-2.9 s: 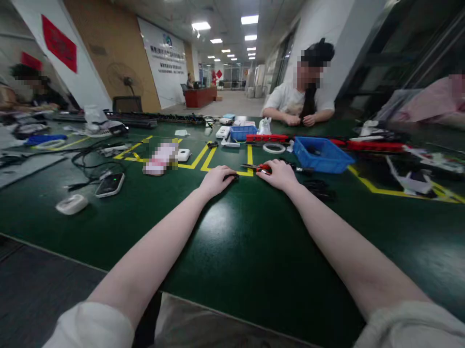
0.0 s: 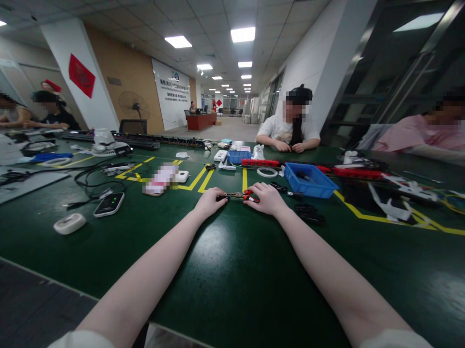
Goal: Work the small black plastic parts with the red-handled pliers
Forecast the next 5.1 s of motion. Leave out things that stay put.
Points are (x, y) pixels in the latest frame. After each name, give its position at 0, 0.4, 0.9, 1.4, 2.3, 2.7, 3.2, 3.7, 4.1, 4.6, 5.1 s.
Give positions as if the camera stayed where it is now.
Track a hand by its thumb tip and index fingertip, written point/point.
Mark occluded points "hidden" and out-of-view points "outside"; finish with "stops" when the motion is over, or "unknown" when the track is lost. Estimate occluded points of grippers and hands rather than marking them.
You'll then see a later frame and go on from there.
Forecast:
small black plastic part: (222, 197) (221, 198) (222, 198) (222, 197) (222, 198) (223, 198) (225, 199) (228, 202) stops
left hand: (226, 199)/(227, 197) (226, 199)/(227, 198) (226, 200)/(228, 194) (227, 200)/(227, 196) (226, 200)/(228, 195) (227, 200)/(229, 195) (229, 202)/(232, 197) (226, 204)/(233, 202) (234, 209)/(230, 204) (232, 205)/(235, 204) (238, 209)/(236, 205)
right hand: (244, 201)/(248, 192) (244, 202)/(248, 194) (245, 203)/(250, 194) (245, 203)/(250, 194) (249, 201)/(249, 192) (252, 198)/(249, 190) (259, 195)/(252, 189) (255, 196)/(256, 192) (254, 197)/(255, 193) (252, 199)/(253, 195) (248, 195)/(252, 197)

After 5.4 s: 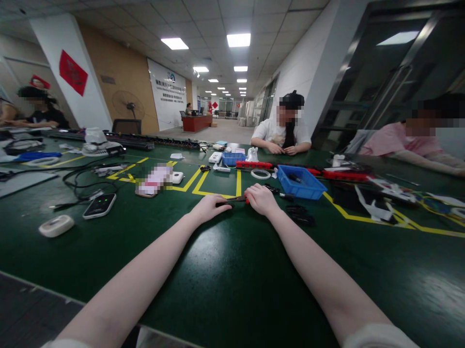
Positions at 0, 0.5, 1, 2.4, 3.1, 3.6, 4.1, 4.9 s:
left hand: (232, 207)/(232, 205) (232, 207)/(232, 206) (231, 207)/(230, 207) (231, 209)/(225, 204) (233, 207)/(218, 212) (229, 213)/(222, 210) stops

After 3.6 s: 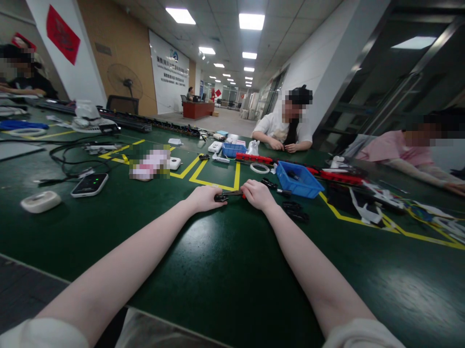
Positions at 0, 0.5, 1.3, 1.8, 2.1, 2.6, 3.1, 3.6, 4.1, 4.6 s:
left hand: (226, 203)/(220, 200) (227, 202)/(221, 199) (232, 203)/(221, 199) (231, 202)/(230, 198) (227, 201)/(230, 193) (228, 201)/(230, 195) (229, 202)/(229, 196) (228, 202)/(225, 200) stops
right hand: (242, 187)/(243, 192) (244, 185)/(243, 191) (243, 186)/(244, 191) (244, 185)/(244, 190) (245, 184)/(244, 189) (245, 185)/(244, 189) (244, 185)/(243, 190) (242, 187)/(243, 192) (236, 195)/(244, 194) (241, 195)/(244, 191)

